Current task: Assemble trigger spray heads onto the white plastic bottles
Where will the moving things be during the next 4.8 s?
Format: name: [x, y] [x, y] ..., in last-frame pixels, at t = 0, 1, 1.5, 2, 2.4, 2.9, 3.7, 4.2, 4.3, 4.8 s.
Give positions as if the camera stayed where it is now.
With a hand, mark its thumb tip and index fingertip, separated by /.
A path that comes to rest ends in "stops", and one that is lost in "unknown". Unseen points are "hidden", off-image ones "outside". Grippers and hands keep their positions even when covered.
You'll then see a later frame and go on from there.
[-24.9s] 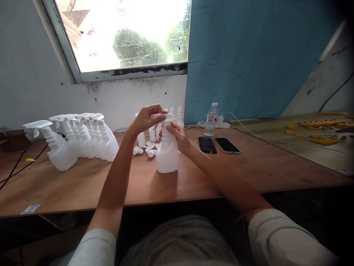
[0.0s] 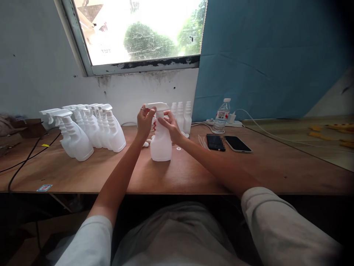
white plastic bottle: [161, 143] [161, 143] [162, 144] [162, 144] [162, 144] [163, 146] [97, 145] [85, 143] stops
white trigger spray head with dip tube: [158, 106] [158, 107] [158, 108] [159, 108] [159, 107] [160, 109] [81, 114] [70, 113] stops
left hand: [154, 108]/[152, 112] [156, 108]/[152, 113] [157, 109]/[152, 114] [158, 109]/[153, 113] [157, 109]/[154, 113] [158, 127]/[156, 120] [102, 148]/[90, 145] [96, 147]/[78, 142] [96, 147]/[78, 140] [131, 148]/[133, 142]
right hand: [161, 117]/[163, 117] [160, 115]/[159, 118] [161, 115]/[160, 119] [164, 115]/[161, 119] [160, 116]/[159, 119] [160, 120]/[156, 124] [156, 164]/[154, 161] [157, 164]/[153, 160] [156, 165]/[153, 160] [169, 148]/[168, 150]

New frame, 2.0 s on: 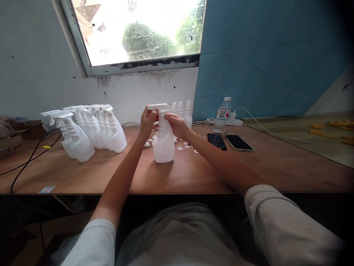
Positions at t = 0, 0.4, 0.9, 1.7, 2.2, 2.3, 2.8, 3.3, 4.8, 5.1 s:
white plastic bottle: [164, 144] [163, 144] [165, 146] [98, 146] [87, 144] stops
white trigger spray head with dip tube: [160, 108] [160, 107] [161, 109] [82, 115] [71, 114] stops
white trigger spray head: [143, 144] [143, 144] [143, 144] [143, 144] [143, 144] [143, 144] [143, 144] [146, 146] [163, 154] [162, 154]
small white ring gasket: [180, 148] [180, 148] [180, 148] [180, 148] [180, 148] [180, 148] [180, 149] [179, 149] [167, 149] [165, 150]
left hand: [159, 109]/[154, 113] [158, 109]/[155, 113] [160, 127]/[157, 120] [103, 148]/[92, 146] [98, 148]/[80, 143] [98, 148]/[79, 141] [132, 148]/[134, 142] [145, 150]/[148, 145] [167, 155]/[165, 151] [167, 155]/[164, 150]
right hand: [165, 115]/[162, 119] [162, 116]/[160, 119] [161, 120]/[157, 124] [158, 164]/[155, 161] [158, 165]/[154, 160] [158, 165]/[154, 160] [171, 147]/[169, 150] [182, 149]/[180, 150] [168, 153]/[166, 153] [169, 153]/[164, 151]

